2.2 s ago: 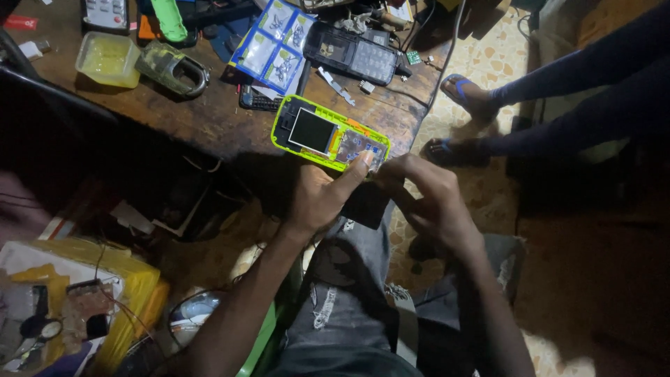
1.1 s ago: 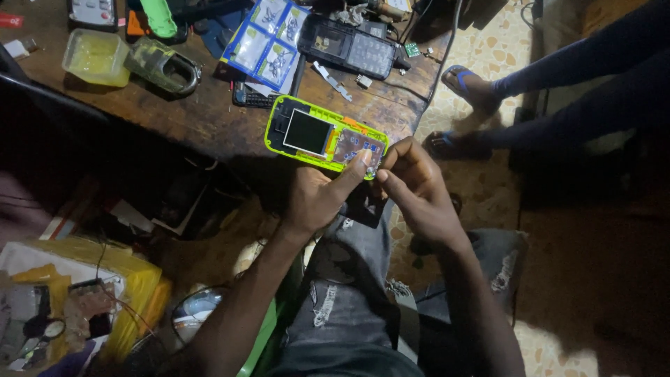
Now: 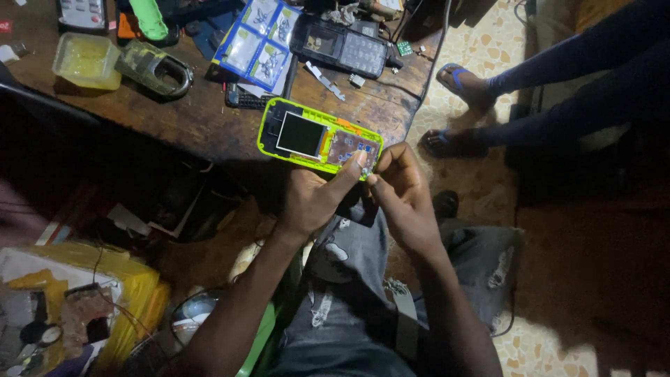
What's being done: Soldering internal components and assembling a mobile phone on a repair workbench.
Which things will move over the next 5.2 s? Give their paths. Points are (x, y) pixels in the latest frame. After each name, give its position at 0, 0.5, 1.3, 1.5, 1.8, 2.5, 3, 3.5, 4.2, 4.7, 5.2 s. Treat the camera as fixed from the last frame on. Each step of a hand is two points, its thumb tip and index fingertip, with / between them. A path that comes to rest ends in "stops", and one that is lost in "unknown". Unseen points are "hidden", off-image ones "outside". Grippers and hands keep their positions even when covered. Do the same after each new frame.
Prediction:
left hand: (366, 166)/(350, 131) (370, 163)/(355, 136) (360, 157)/(320, 114) (359, 159)/(309, 112) (357, 156)/(330, 119) (358, 156)/(331, 121) (360, 157)/(339, 121) (363, 161)/(343, 132) (364, 166)/(341, 135) (370, 161)/(351, 142) (367, 157)/(352, 141)
right hand: (368, 176)/(376, 168) (366, 179)/(378, 167) (364, 172)/(367, 154) (363, 172)/(364, 154) (365, 173)/(366, 155) (364, 172)/(365, 155) (366, 174)/(367, 157) (365, 172)/(367, 159) (370, 174)/(370, 170) stops

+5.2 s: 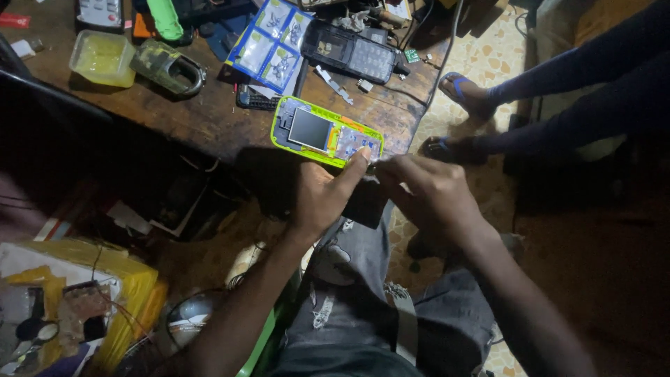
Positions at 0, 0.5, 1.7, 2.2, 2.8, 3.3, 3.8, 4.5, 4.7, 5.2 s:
lime green phone body: (327, 135) (332, 138) (335, 144) (341, 146) (343, 147) (345, 145) (346, 145) (347, 148) (348, 146) (351, 151)
left hand: (373, 159)/(359, 143) (375, 161)/(360, 140) (380, 183)/(368, 171) (380, 190)/(372, 191) (378, 196)/(375, 189) (378, 192)/(374, 190) (378, 191)/(377, 183) (383, 194)/(375, 179) (385, 194)/(376, 179) (383, 165)/(379, 173)
right hand: (378, 176)/(379, 175) (381, 178)/(386, 181) (384, 162)/(379, 154) (389, 169)/(379, 158) (379, 195)/(370, 167) (379, 195)/(370, 166) (375, 198)/(370, 165) (372, 193)/(365, 164) (374, 193)/(367, 167) (391, 184)/(373, 173)

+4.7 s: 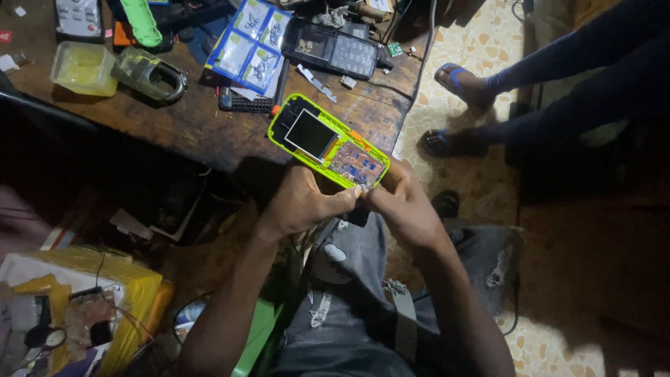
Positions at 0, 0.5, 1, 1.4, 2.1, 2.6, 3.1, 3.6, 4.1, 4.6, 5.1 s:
lime green phone body: (329, 146) (331, 151) (319, 164) (312, 157) (318, 156) (324, 160) (327, 165) (323, 166) (310, 161) (312, 172) (310, 178)
black phone front cover with keypad: (331, 49) (331, 49) (331, 49) (331, 49) (321, 34) (386, 99) (399, 164) (382, 156) (320, 158) (316, 171) (313, 180)
left hand: (368, 192)/(361, 177) (361, 164)/(361, 171) (279, 140)/(338, 137) (269, 137)/(324, 127) (277, 136)/(329, 118) (293, 140)/(354, 140) (305, 144)/(357, 153) (291, 129)/(331, 122) (302, 125)/(309, 110) (277, 136)/(306, 123) (272, 147)/(308, 129)
right hand: (357, 191)/(350, 166) (374, 181)/(358, 171) (359, 204)/(344, 194) (369, 111)/(370, 96) (346, 65)/(342, 31) (380, 121)/(379, 111) (410, 184)/(407, 147) (384, 183)/(385, 135) (319, 188)/(325, 145) (315, 211)/(328, 168) (313, 215)/(329, 179)

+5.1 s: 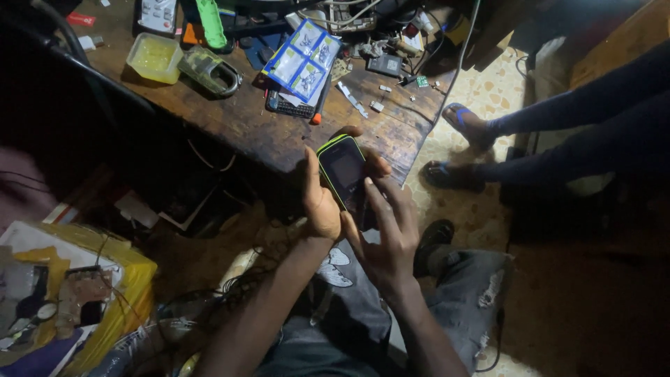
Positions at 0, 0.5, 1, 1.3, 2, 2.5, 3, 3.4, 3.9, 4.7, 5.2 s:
lime green phone body: (347, 178) (349, 177) (346, 187) (348, 193) (335, 167) (327, 175) (364, 211) (361, 172) (363, 176) (353, 162) (354, 160)
black phone front cover with keypad: (349, 180) (352, 179) (348, 188) (354, 194) (338, 163) (327, 175) (366, 214) (360, 174) (362, 176) (353, 164) (354, 161)
left hand: (321, 147)/(350, 136) (323, 147)/(354, 141) (311, 153)/(356, 138) (319, 152)/(351, 145) (300, 128)/(320, 138) (301, 123)/(316, 130) (330, 161)/(379, 149) (362, 144)/(380, 160) (361, 136)/(371, 158) (342, 121)/(364, 145) (344, 118)/(370, 146)
right hand: (343, 211)/(366, 180) (346, 210)/(363, 177) (343, 218)/(359, 184) (344, 222)/(363, 185) (339, 180)/(339, 153) (349, 210)/(355, 169) (391, 225)/(370, 246) (379, 191)/(376, 165) (387, 144)/(387, 159) (363, 208)/(367, 223) (339, 208)/(359, 215)

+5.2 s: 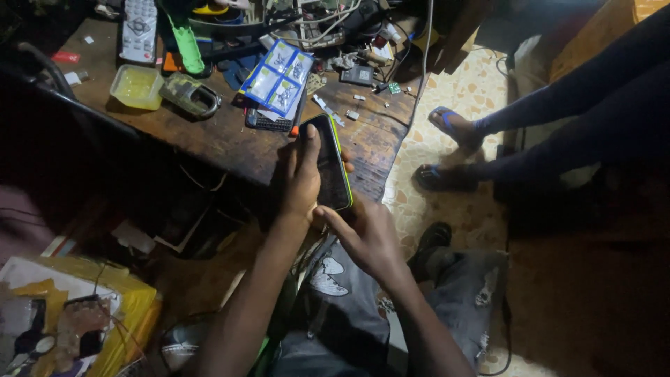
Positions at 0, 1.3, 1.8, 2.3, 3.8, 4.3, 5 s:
lime green phone body: (328, 163) (360, 197) (364, 251) (371, 256) (369, 254) (326, 154) (308, 151)
black phone front cover with keypad: (326, 163) (362, 200) (365, 254) (373, 259) (372, 257) (341, 201) (312, 148)
left hand: (314, 123)/(342, 149) (330, 178)/(359, 128) (317, 235)/(372, 185) (325, 238)/(384, 193) (334, 240)/(379, 185) (310, 131)/(302, 116) (278, 130)/(295, 119)
right hand: (318, 211)/(338, 216) (364, 231)/(352, 237) (371, 288)/(351, 294) (373, 295)/(355, 303) (374, 289)/(354, 285) (346, 185)/(347, 148) (314, 169)/(319, 140)

